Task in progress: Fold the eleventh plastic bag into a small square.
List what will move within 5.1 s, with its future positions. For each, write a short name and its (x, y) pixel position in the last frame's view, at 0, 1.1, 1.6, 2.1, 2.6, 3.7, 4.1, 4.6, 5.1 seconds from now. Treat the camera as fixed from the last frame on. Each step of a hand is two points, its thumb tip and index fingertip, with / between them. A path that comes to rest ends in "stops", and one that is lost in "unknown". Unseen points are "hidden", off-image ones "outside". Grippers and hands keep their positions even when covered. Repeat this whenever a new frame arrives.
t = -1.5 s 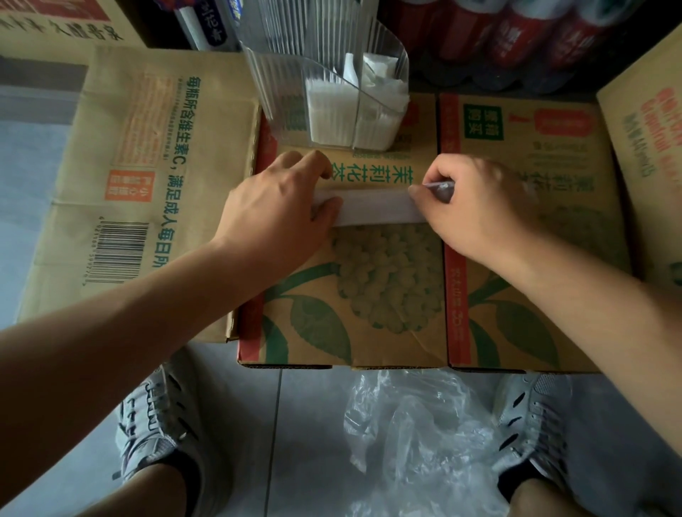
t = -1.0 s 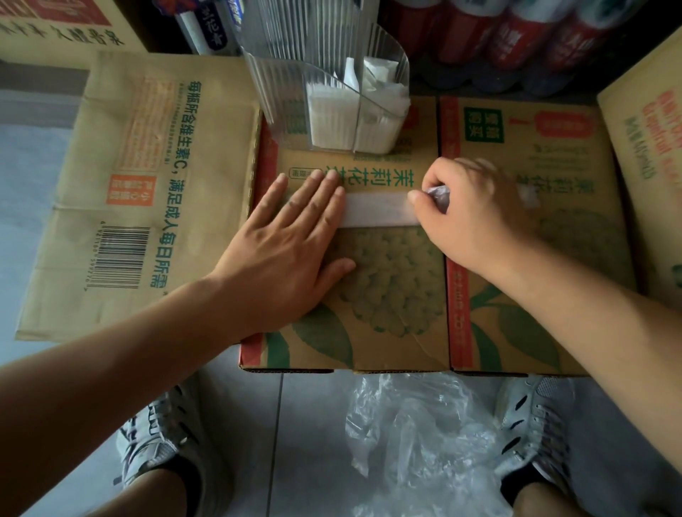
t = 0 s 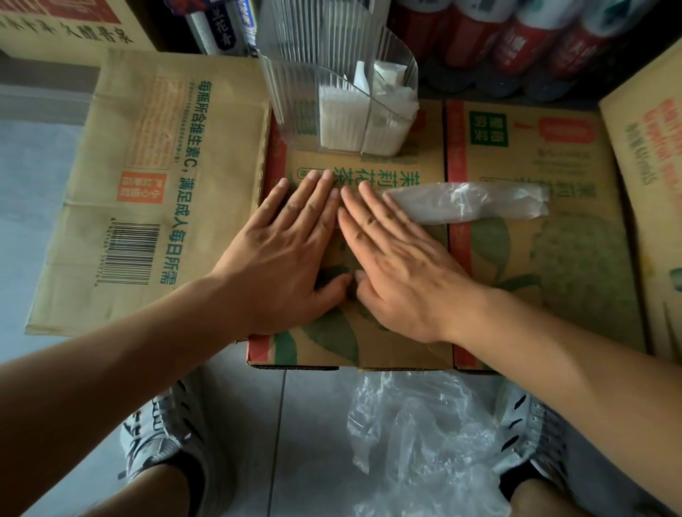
translucent white plastic bag: (426, 203) (402, 205) (403, 206) (399, 222) (441, 214) (440, 236) (445, 225) (422, 212) (426, 209)
left hand: (349, 270)/(333, 185) (350, 217)/(338, 185) (363, 201)/(339, 198) (356, 241)/(373, 214) (403, 276)/(406, 210) (398, 274)/(415, 267) (394, 256)/(389, 271) (393, 237)/(384, 253) (395, 243)/(385, 255)
right hand: (358, 268)/(346, 202) (408, 241)/(414, 212) (408, 250)/(409, 229) (396, 251)/(411, 224) (428, 241)/(419, 223) (433, 265)/(424, 264) (439, 229)/(429, 229) (455, 181)/(453, 188) (466, 159)/(464, 169)

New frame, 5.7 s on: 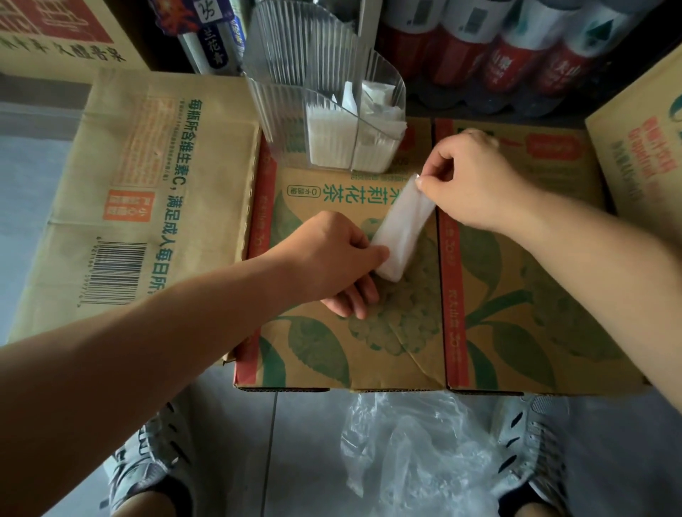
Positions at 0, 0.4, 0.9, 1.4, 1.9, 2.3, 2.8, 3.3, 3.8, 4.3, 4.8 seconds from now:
translucent white plastic bag: (403, 228) (402, 228) (392, 217) (393, 220) (391, 216) (380, 236) (375, 252) (387, 260) (390, 271) (380, 260) (380, 252)
left hand: (382, 251)/(372, 278) (382, 251)/(370, 279) (360, 248)/(342, 242) (347, 228)/(349, 224) (340, 223)/(341, 225) (375, 206)/(395, 247) (374, 269)/(389, 247) (371, 286)/(407, 262) (386, 261)/(395, 254) (370, 253)/(375, 234) (376, 252)/(382, 251)
right hand: (415, 177)/(423, 186) (413, 176)/(429, 183) (438, 186)/(446, 191) (442, 190)/(456, 192) (442, 198)/(431, 187) (399, 245)/(399, 242) (372, 295)/(368, 292) (388, 238)/(386, 241) (388, 243)/(388, 241) (387, 241)/(393, 216) (382, 245)/(385, 251)

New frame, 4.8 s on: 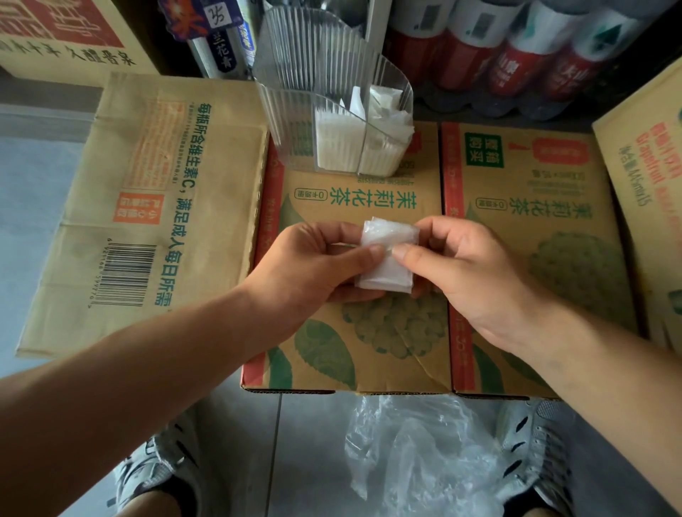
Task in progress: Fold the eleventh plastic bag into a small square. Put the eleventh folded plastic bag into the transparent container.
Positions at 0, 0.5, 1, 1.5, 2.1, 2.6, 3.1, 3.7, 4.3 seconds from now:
translucent white plastic bag: (387, 256) (386, 256) (386, 269) (376, 230) (385, 131) (382, 73) (387, 91) (390, 99) (395, 109)
clear ribbed plastic container: (334, 97) (334, 97) (334, 97) (334, 97) (334, 97) (333, 98) (334, 98) (340, 105) (341, 114)
left hand: (383, 256)/(389, 254) (372, 260)/(380, 249) (390, 259)/(383, 261) (372, 241)/(370, 238) (337, 193)/(308, 176) (335, 154)/(278, 66) (334, 154)/(286, 65) (398, 164)/(397, 100) (385, 157)/(394, 82)
right hand: (389, 248)/(392, 255) (408, 260)/(407, 246) (393, 271)/(405, 262) (391, 242)/(397, 223) (420, 154)/(396, 136) (383, 143)/(402, 73) (371, 153)/(395, 103) (390, 173)/(394, 114) (393, 179)/(398, 112)

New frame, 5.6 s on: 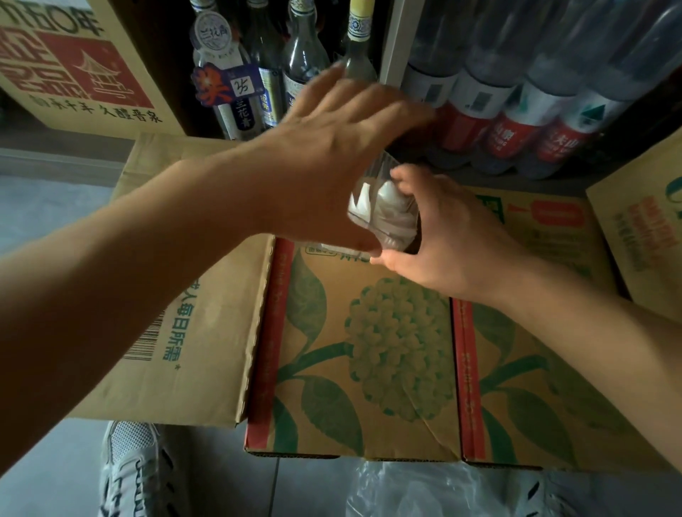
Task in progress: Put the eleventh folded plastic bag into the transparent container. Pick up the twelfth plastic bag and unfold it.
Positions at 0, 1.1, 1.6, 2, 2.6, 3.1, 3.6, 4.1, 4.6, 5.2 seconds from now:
translucent white plastic bag: hidden hidden hidden hidden outside outside outside outside outside (386, 352)
clear ribbed plastic container: (357, 197) (342, 188) stops
left hand: (385, 253)/(421, 103) (342, 225)/(302, 131) (337, 225)/(301, 132) (341, 225)/(298, 136) (360, 415)/(343, 432) outside outside (494, 487)/(482, 516) outside/(386, 382) (344, 258)/(345, 262)
right hand: (370, 263)/(389, 183) (374, 263)/(384, 179) (379, 248)/(405, 177) (380, 249)/(398, 184) outside outside outside outside/(609, 492) (603, 342)/(605, 316) (457, 299)/(445, 263)

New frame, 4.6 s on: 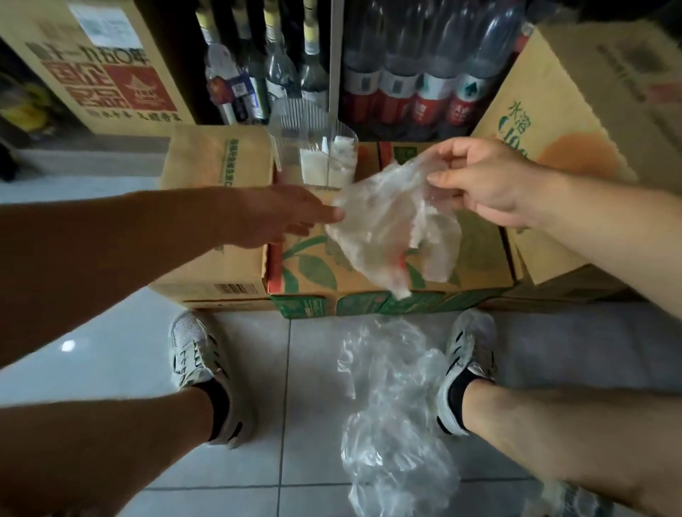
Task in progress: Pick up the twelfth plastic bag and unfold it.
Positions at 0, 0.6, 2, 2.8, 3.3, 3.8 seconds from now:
translucent white plastic bag: (394, 224) (336, 209) (343, 217) (343, 203) (340, 201) (345, 205)
left hand: (353, 217)/(336, 217) (314, 179)/(316, 183) (281, 187)/(288, 189) (308, 209)/(307, 219) (303, 202)/(301, 213) (308, 214)/(301, 222)
right hand: (426, 180)/(418, 164) (377, 190)/(369, 173) (422, 198)/(421, 191) (378, 242)/(383, 246) (394, 240)/(393, 249) (417, 240)/(415, 237)

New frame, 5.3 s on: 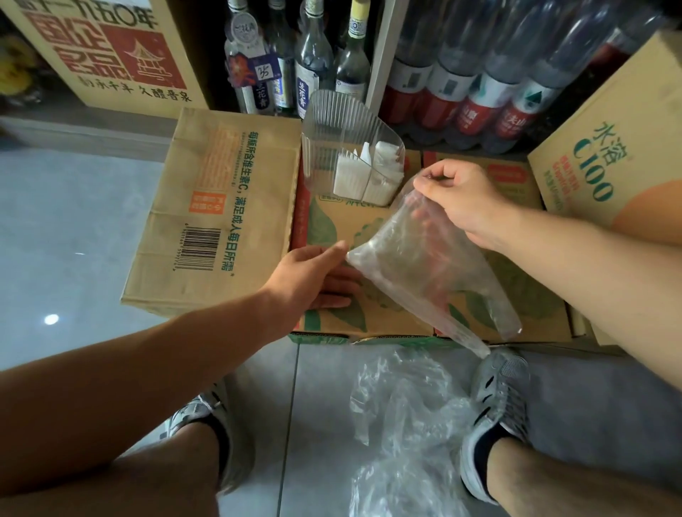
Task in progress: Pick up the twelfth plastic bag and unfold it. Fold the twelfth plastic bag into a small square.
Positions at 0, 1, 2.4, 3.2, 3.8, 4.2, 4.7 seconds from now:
translucent white plastic bag: (432, 261) (429, 257) (397, 254) (397, 251) (397, 243) (396, 237) (389, 244)
left hand: (348, 248)/(351, 264) (358, 249)/(356, 249) (335, 290)/(324, 273) (363, 275)/(360, 277) (365, 232)/(350, 235) (364, 228)/(353, 216) (352, 256)/(344, 219)
right hand: (416, 183)/(414, 187) (420, 204)/(421, 202) (503, 298)/(500, 294) (412, 298)/(408, 293) (425, 234)/(426, 237) (423, 223)/(430, 225) (419, 227)/(430, 228)

